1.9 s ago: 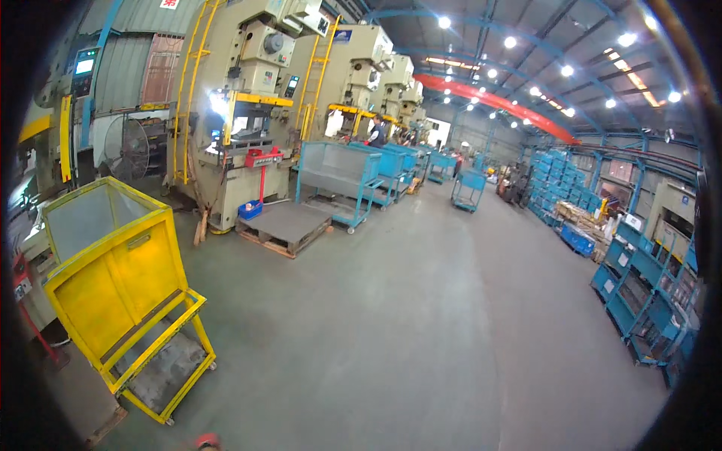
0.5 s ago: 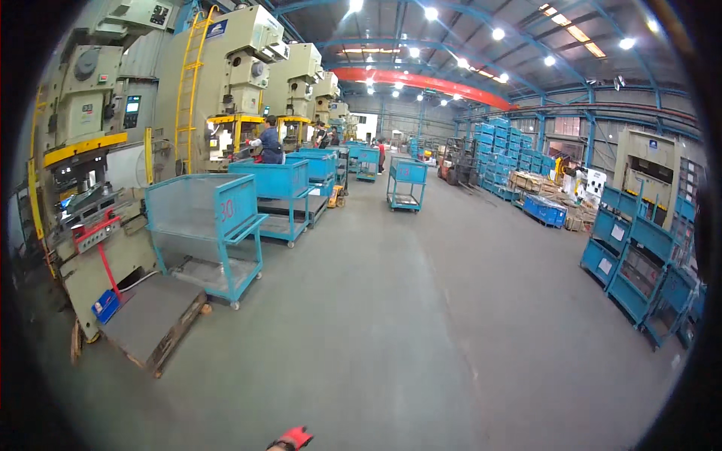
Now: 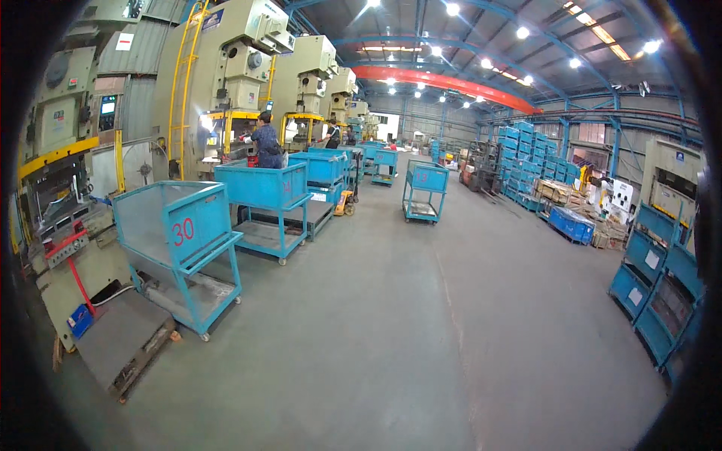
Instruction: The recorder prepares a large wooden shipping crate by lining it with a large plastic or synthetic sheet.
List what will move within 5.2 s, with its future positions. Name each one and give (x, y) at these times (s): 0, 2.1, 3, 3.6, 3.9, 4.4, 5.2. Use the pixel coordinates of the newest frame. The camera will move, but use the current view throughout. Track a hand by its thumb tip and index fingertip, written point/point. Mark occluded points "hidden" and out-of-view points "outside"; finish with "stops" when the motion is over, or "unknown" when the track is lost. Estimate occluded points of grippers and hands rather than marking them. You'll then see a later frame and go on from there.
blue wheeled cart marked 13: (425, 188) (425, 188) (425, 188) (411, 180) (410, 181) (406, 183) (414, 186)
left hand: outside (395, 239)/(390, 240) (400, 204)/(397, 206) (410, 214)/(407, 218) (415, 215)/(413, 219) (435, 229)/(435, 234) (452, 239)/(453, 244)
right hand: outside (443, 258)/(443, 259) (427, 196)/(429, 196) (422, 175)/(424, 172) (422, 175)/(423, 173) (423, 177)/(424, 175) (432, 181)/(430, 179)

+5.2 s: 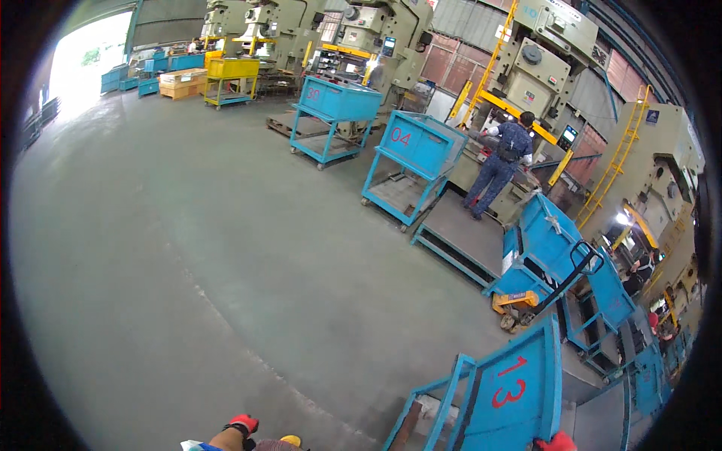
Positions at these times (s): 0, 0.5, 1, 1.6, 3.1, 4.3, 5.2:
blue wheeled cart marked 13: (530, 400) (481, 416) (428, 392) (363, 310) (264, 181) (214, 119) (198, 98)
left hand: (256, 424)/(249, 422) outside (331, 433)/(339, 405) (210, 209)/(214, 190) (181, 179)/(173, 169) (163, 117)/(159, 113) (152, 98)/(150, 96)
right hand: (537, 443)/(553, 440) outside outside outside/(532, 446) (329, 155)/(333, 157) (261, 103)/(264, 105) (227, 85)/(229, 86)

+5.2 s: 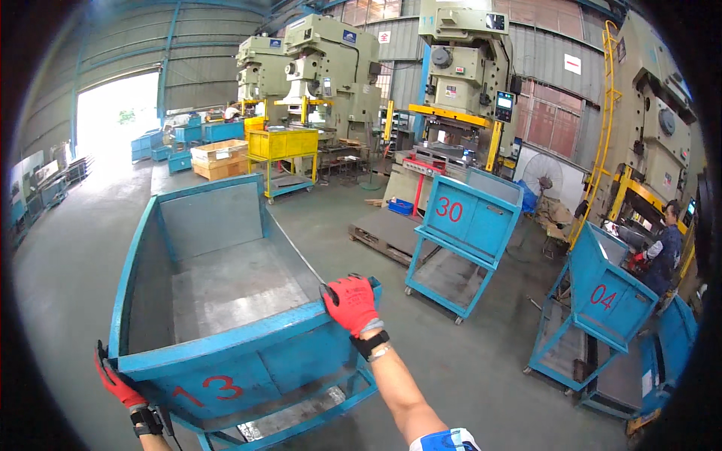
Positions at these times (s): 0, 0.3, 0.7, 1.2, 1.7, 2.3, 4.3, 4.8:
blue wheeled cart marked 13: (237, 310) (220, 264) (208, 219) (207, 186) (210, 171) (221, 158) (301, 159) (333, 173)
left hand: (103, 359)/(96, 345) (105, 297)/(102, 287) (127, 244)/(125, 237) (148, 204)/(147, 201) (164, 183)/(164, 180) (184, 165)/(186, 164) (281, 162)/(284, 163) (228, 224)/(225, 227)
right hand: (324, 292)/(333, 291) (287, 246)/(294, 246) (270, 213)/(275, 213) (259, 186)/(262, 184) (252, 173)/(255, 172) (246, 164)/(249, 162) (314, 158)/(316, 160) (346, 163)/(351, 164)

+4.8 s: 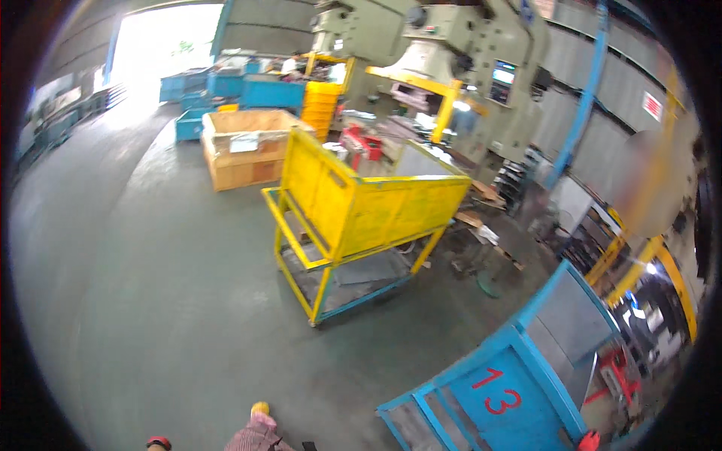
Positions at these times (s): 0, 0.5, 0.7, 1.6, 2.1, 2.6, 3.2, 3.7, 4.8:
blue wheeled cart marked 13: (528, 381) (548, 321) (548, 321) (548, 321) hidden hidden hidden hidden hidden
large grey and tan liner sheet: hidden hidden hidden (230, 135) (230, 135) (230, 135) (230, 135) (221, 131) (255, 121)
yellow tape strip with white label: hidden hidden hidden hidden hidden (218, 142) (218, 142) (207, 132) (223, 126)
left hand: (209, 431)/(202, 430) (207, 393)/(205, 392) (186, 319)/(182, 318) (148, 278)/(145, 280) (184, 170)/(182, 173) (174, 171)/(171, 176) (152, 152)/(150, 154) (204, 119)/(203, 123) (203, 110)/(203, 112)
right hand: (590, 428)/(595, 428) (502, 415)/(506, 421) (382, 354)/(390, 359) (218, 197)/(220, 199) (246, 211)/(249, 213) (246, 156)/(254, 156) (214, 154)/(220, 155) (199, 119)/(201, 120) (273, 99)/(276, 99)

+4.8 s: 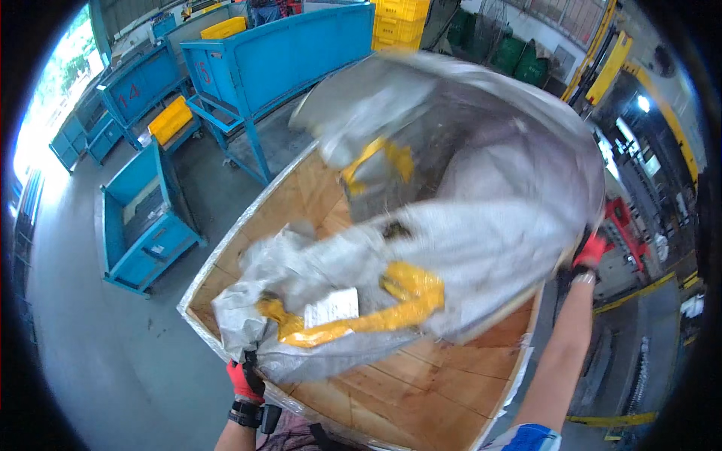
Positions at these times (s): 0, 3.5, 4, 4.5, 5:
large grey and tan liner sheet: (434, 214) (395, 291) (385, 290) (368, 297) (424, 289)
yellow tape strip with white label: (355, 309) (373, 353) (385, 344) (438, 331) (364, 352)
left hand: (253, 350)/(256, 346) (357, 372)/(345, 362) (358, 374)/(353, 361) (340, 380)/(335, 363) (364, 337)/(364, 335)
right hand: (595, 223)/(599, 216) (380, 359)/(380, 357) (402, 340)/(401, 337) (449, 313)/(444, 315) (355, 345)/(358, 338)

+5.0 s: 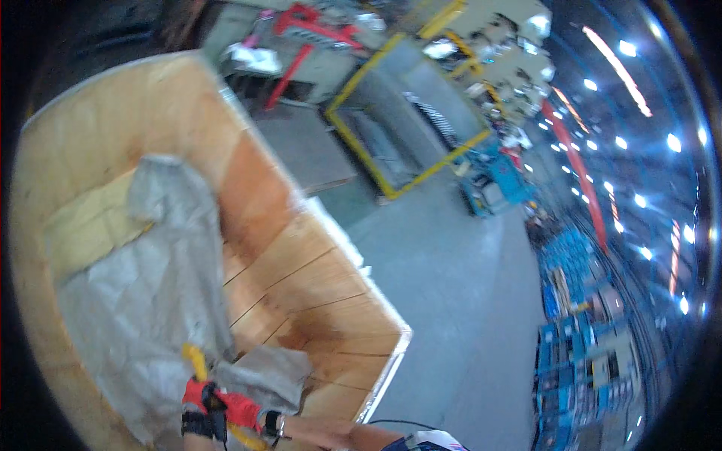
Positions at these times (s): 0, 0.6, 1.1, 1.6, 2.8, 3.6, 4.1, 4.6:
large grey and tan liner sheet: (152, 293) (151, 287) (153, 314) (148, 297) stops
yellow tape strip with white label: (214, 395) (216, 384) hidden outside hidden hidden hidden hidden
left hand: (196, 395)/(192, 392) (227, 396)/(221, 388) unknown
right hand: (204, 412)/(196, 403) (209, 334)/(213, 331) (235, 338)/(244, 315) outside unknown

